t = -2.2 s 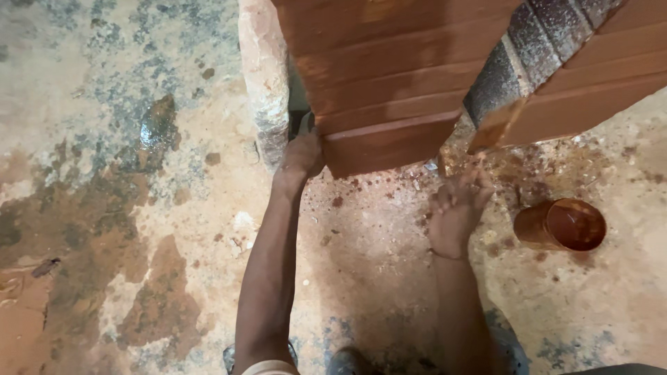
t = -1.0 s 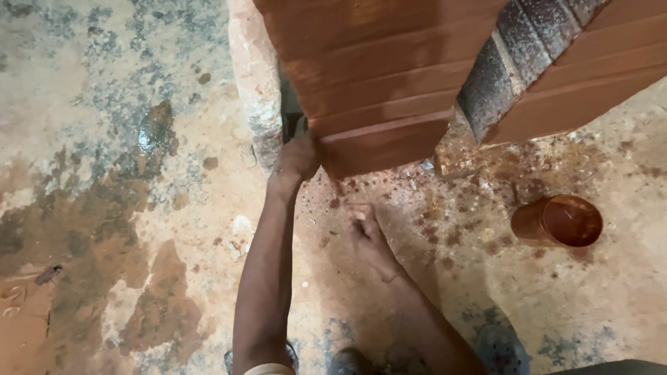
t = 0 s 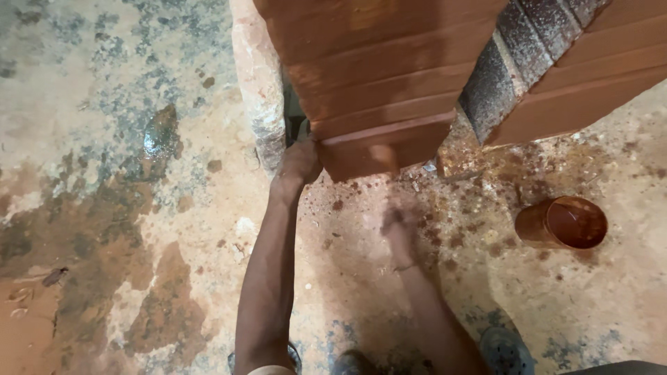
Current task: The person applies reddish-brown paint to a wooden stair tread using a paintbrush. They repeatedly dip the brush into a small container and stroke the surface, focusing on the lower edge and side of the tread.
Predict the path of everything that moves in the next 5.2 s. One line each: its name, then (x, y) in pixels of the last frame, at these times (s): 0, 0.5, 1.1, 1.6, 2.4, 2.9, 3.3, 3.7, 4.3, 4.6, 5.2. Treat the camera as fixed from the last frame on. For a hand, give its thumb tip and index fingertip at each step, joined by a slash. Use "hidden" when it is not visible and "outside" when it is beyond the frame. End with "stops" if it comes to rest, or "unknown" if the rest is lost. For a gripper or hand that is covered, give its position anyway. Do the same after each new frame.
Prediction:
wide wooden-handled paintbrush: (391, 175) (391, 175) (444, 176) (356, 187) (337, 188) (431, 150) (372, 173) (443, 143) (462, 148) (401, 151) (487, 133)
right hand: (389, 198)/(387, 210) (386, 208)/(387, 203) (431, 200)/(435, 192) (361, 222)/(361, 211) (356, 216)/(360, 221) (415, 180)/(412, 183) (374, 206)/(376, 190) (428, 180)/(434, 168) (463, 179)/(453, 175) (397, 191)/(395, 175) (469, 170)/(476, 157)

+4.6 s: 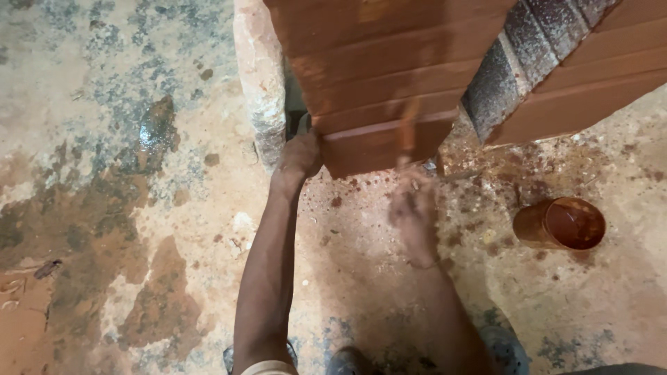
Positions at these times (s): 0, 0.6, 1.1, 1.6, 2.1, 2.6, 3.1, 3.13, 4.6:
wide wooden-handled paintbrush: (406, 146) (495, 129) (386, 125) (400, 106) (536, 115) (394, 83) (381, 137) (378, 137) (317, 120)
left hand: (316, 141)/(315, 137) (316, 140)/(316, 139) (317, 141)/(316, 136) (318, 139)/(317, 137) (317, 143)/(315, 141) (346, 172)/(345, 166) (399, 173)/(405, 165) (395, 171)/(403, 166) (320, 155)/(342, 154)
right hand: (401, 187)/(400, 171) (475, 167)/(483, 154) (408, 173)/(403, 164) (414, 165)/(404, 137) (520, 154)/(514, 136) (373, 174)/(386, 145) (403, 207)/(401, 168) (406, 205)/(404, 164) (435, 162)/(418, 137)

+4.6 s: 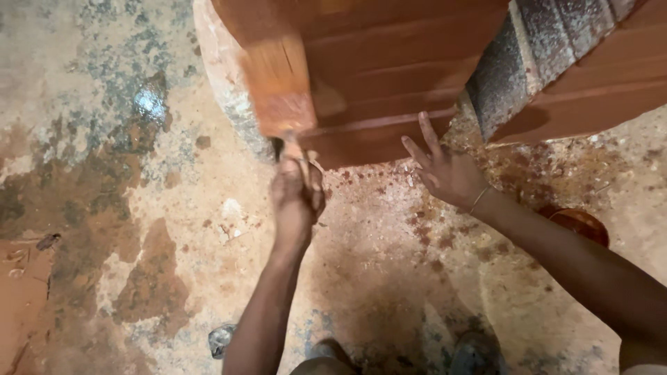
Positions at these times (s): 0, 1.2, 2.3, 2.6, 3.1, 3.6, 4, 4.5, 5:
wide wooden-handled paintbrush: (287, 123) (384, 101) (336, 180) (320, 183) (394, 165) (324, 177) (379, 166) (409, 180) (414, 164)
left hand: (288, 162)/(315, 160) (391, 142)/(401, 144) (342, 209)/(327, 189) (337, 209)/(324, 186) (391, 201)/(382, 174) (342, 213)/(324, 195) (387, 201)/(374, 175) (409, 224)/(402, 194) (322, 164)/(295, 133)
right hand: (424, 167)/(407, 139) (436, 168)/(431, 143) (438, 171)/(432, 149) (438, 173)/(438, 159) (437, 175)/(437, 160) (441, 170)/(444, 164) (437, 176)/(434, 159) (400, 197)/(394, 211) (403, 169)/(394, 174)

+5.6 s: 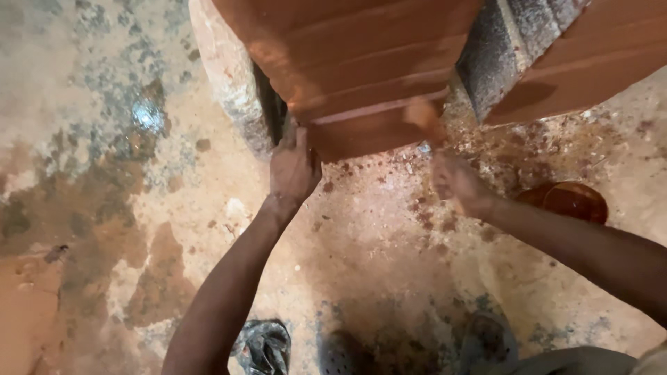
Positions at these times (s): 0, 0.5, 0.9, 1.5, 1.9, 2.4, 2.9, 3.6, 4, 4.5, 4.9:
wide wooden-handled paintbrush: (436, 144) (347, 158) (412, 158) (336, 169) (434, 162) (375, 161) (429, 168) (370, 160) (433, 156) (376, 164) (441, 160)
right hand: (436, 156)/(440, 171) (342, 175)/(341, 179) (402, 177)/(396, 176) (346, 187)/(346, 192) (427, 166)/(423, 169) (368, 171)/(366, 180) (413, 193)/(411, 189) (377, 182)/(376, 185) (429, 166)/(424, 180) (382, 191)/(381, 188) (437, 161)/(434, 168)

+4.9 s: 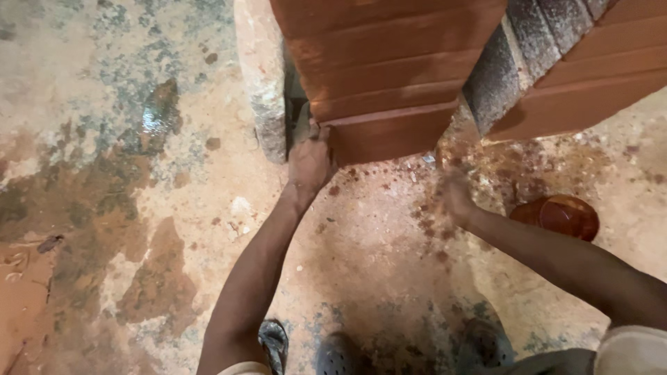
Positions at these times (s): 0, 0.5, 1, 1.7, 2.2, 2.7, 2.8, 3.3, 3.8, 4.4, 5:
wide wooden-handled paintbrush: (446, 170) (393, 161) (438, 161) (476, 155) (349, 166) (442, 159) (425, 160) (391, 168) (413, 177) (417, 162) (420, 164)
left hand: (330, 151)/(322, 118) (328, 149)/(321, 121) (329, 150)/(325, 126) (329, 149)/(324, 124) (330, 150)/(324, 126) (329, 149)/(324, 128) (329, 149)/(325, 125) (328, 152)/(326, 132) (328, 151)/(324, 129) stops
right hand: (443, 170)/(439, 177) (393, 188)/(390, 184) (438, 181)/(431, 185) (463, 173)/(459, 178) (357, 181)/(359, 187) (440, 179)/(438, 182) (409, 187)/(409, 178) (400, 195)/(391, 161) (418, 201)/(412, 196) (435, 174)/(417, 157) (431, 156)/(422, 151)

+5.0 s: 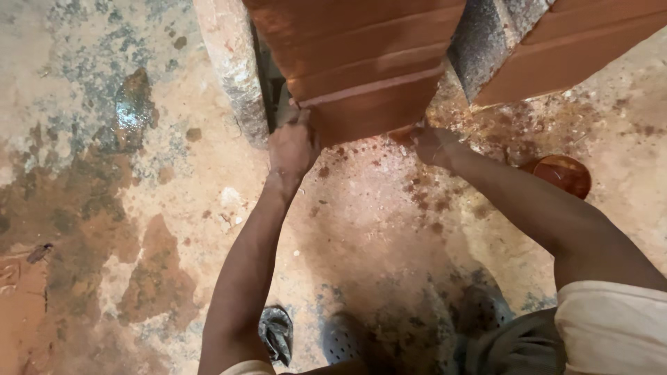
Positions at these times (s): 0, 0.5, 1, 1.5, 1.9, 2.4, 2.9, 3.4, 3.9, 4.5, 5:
wide wooden-handled paintbrush: (409, 136) (473, 130) (533, 166) (547, 183) (574, 217) (583, 226) (578, 222) (601, 260) (334, 150) (445, 99) (212, 117)
left hand: (312, 133)/(304, 105) (358, 166)/(346, 124) (461, 185)/(457, 144) (468, 181)/(461, 146) (472, 175)/(469, 138) (466, 175)/(469, 135) (466, 155)/(469, 114) (408, 154)/(424, 128) outside outside outside
right hand: (419, 127)/(410, 123) (508, 145)/(486, 133) (571, 179)/(546, 166) (569, 205)/(552, 183) (601, 250)/(588, 230) (601, 257)/(592, 239) (587, 257)/(585, 239) (613, 312)/(611, 292) (387, 202)/(370, 172) (447, 151)/(437, 132) (235, 157)/(232, 138)

